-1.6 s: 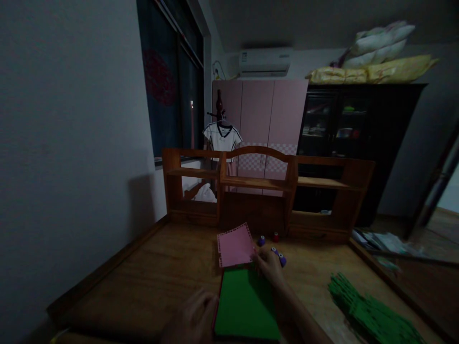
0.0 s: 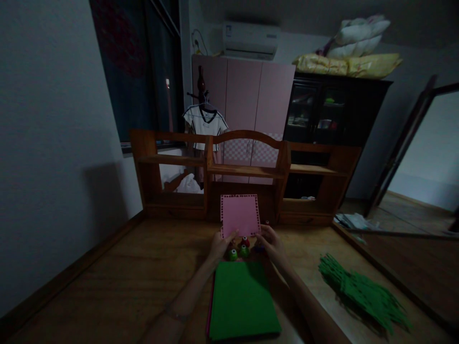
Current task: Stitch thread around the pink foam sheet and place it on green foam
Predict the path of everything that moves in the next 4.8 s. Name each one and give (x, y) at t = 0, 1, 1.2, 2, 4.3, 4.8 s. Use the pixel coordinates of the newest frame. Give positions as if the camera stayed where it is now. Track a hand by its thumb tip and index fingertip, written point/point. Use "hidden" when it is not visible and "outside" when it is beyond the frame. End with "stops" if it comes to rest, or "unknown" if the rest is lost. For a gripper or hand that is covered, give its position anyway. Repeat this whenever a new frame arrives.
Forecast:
pink foam sheet with punched edges: (240, 216) (237, 214) (233, 212) (222, 207) (237, 217) (235, 216)
green thread spool: (244, 250) (244, 250) (244, 250) (244, 250) (278, 225) (268, 230)
left hand: (237, 232)/(235, 235) (233, 230)/(230, 240) (230, 228)/(228, 238) (229, 228)/(227, 226) (242, 232)/(241, 232) (240, 232)/(239, 230)
right hand: (258, 234)/(257, 228) (270, 234)/(269, 234) (273, 233)/(272, 236) (274, 231)/(273, 236) (280, 228)/(277, 227) (267, 232)/(267, 226)

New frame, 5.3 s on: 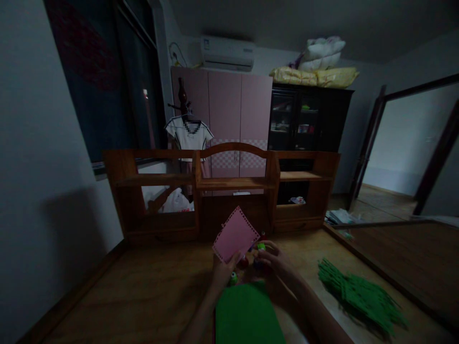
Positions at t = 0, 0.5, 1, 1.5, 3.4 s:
pink foam sheet with punched edges: (236, 236) (241, 239) (245, 244) (241, 241) (250, 250)
left hand: (240, 253)/(235, 248) (244, 256)/(238, 250) (245, 259)/(243, 255) unknown
right hand: (262, 253)/(261, 245) (261, 257)/(259, 248) (258, 262)/(257, 256) (259, 264)/(257, 258) (258, 256)/(258, 258)

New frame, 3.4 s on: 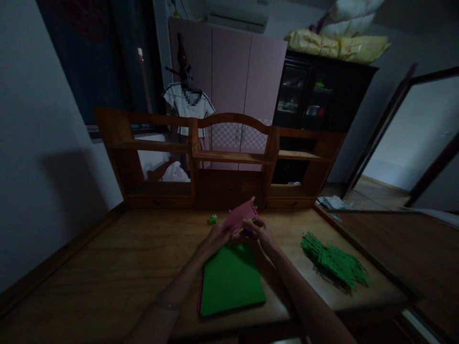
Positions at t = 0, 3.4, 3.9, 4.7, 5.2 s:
pink foam sheet with punched edges: (240, 217) (232, 205) stops
green thread spool: (249, 223) (268, 220) (260, 225) stops
right hand: (246, 221)/(247, 224) (256, 217)/(255, 217) (247, 222)/(250, 225) (248, 225)/(248, 223) (251, 221)/(250, 220)

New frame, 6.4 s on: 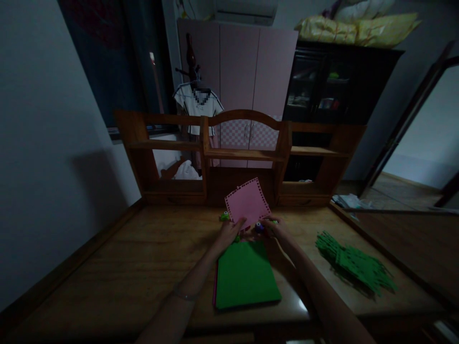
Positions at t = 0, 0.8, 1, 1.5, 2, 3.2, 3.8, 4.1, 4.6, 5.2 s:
green thread spool: (275, 222) (275, 221) (276, 222) (276, 222) (274, 221) (266, 215) (267, 216) (267, 216) (267, 215) (270, 214)
left hand: (246, 218)/(248, 219) (245, 218)/(248, 219) (245, 218)/(247, 222) (246, 219)/(248, 222) (245, 219)/(245, 229) (240, 215)/(237, 228) (240, 215)/(237, 228) (240, 215)/(236, 228) (240, 215)/(237, 229) (246, 222)/(246, 219)
right hand: (262, 220)/(262, 222) (263, 220)/(263, 221) (264, 220)/(263, 221) (263, 219)/(263, 220) (274, 209)/(266, 213) (269, 213)/(263, 211) (270, 210)/(263, 211) (271, 210)/(264, 211) (272, 209)/(265, 211) (274, 208)/(266, 210)

